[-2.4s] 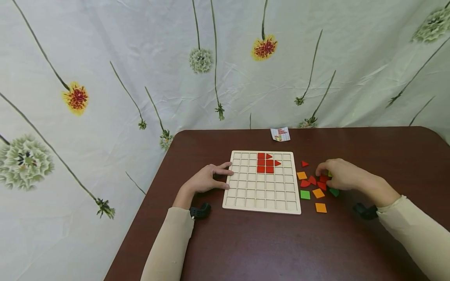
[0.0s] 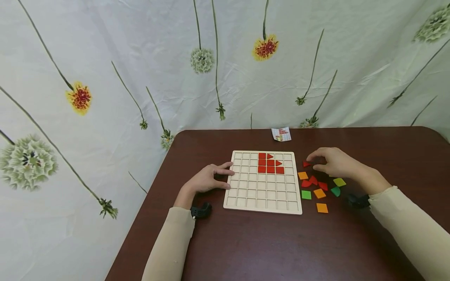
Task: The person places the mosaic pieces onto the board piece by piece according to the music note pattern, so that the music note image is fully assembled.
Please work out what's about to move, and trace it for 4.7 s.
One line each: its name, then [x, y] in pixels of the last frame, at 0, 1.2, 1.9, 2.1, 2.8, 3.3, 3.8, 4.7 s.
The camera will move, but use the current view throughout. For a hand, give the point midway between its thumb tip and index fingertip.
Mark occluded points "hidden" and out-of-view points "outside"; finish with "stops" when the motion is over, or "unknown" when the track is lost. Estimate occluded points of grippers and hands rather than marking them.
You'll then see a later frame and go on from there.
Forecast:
red triangle tile: [306, 164] [304, 165] [290, 171] stops
orange square tile: [319, 194] [319, 194] [319, 194] [319, 194] [319, 194] [319, 194] [321, 196] [291, 182]
right hand: [300, 165] [293, 166] [279, 171] [278, 170] [291, 171] [304, 189] [310, 199] [280, 183]

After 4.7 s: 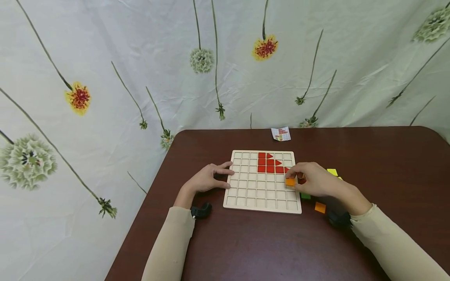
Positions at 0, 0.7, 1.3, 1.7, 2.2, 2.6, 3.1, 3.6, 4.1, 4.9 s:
orange square tile: [290, 182] [266, 178] [262, 178] stops
light green square tile: [306, 196] [306, 196] [306, 196] [306, 196] [306, 196] [306, 196] [306, 196] [304, 192] [288, 187] [263, 186]
right hand: [280, 183] [259, 178] [255, 176] [255, 176] [276, 179] [291, 189] [297, 197] [295, 193] [278, 187] [255, 185]

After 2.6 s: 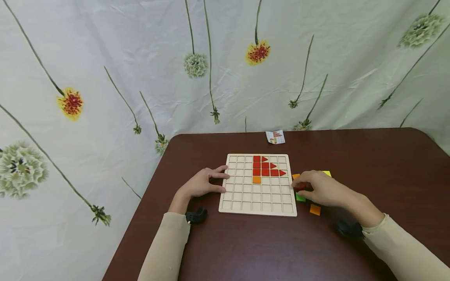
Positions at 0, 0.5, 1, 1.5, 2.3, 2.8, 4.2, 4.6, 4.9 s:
light green square tile: [300, 197] [300, 197] [298, 194] [283, 189] [258, 188] stops
right hand: [285, 191] [292, 199] [290, 195] [273, 190] [250, 188] [249, 188] [297, 191] [301, 207] [301, 212]

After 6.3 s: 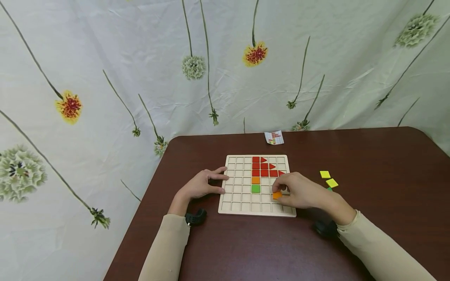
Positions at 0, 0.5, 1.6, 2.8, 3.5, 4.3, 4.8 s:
orange square tile: [277, 196] [261, 194] [256, 198] stops
right hand: [266, 196] [251, 196] [251, 195] [299, 182] [305, 188] [303, 192] [299, 196]

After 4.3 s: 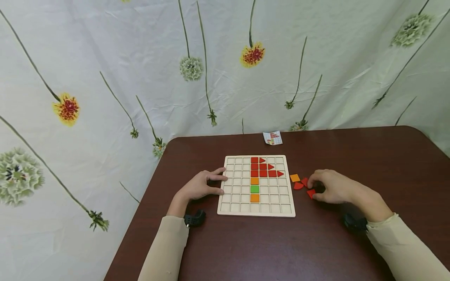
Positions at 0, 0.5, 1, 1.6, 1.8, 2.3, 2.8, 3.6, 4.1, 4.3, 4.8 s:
red quarter-circle tile: [311, 194] [310, 194] [292, 193] [269, 200] [262, 204] [255, 206] stops
right hand: [301, 192] [298, 196] [280, 194] [258, 201] [251, 204] [246, 206] [247, 205] [289, 176] [313, 174] stops

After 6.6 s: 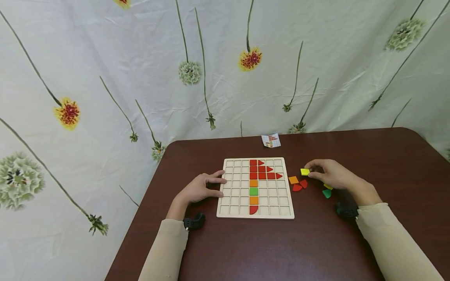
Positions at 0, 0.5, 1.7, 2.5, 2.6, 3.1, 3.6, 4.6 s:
yellow square tile: [305, 172] [282, 175] [244, 207] stops
right hand: [297, 173] [276, 176] [237, 207] [240, 208] [242, 206] [260, 193] [284, 187] [320, 183]

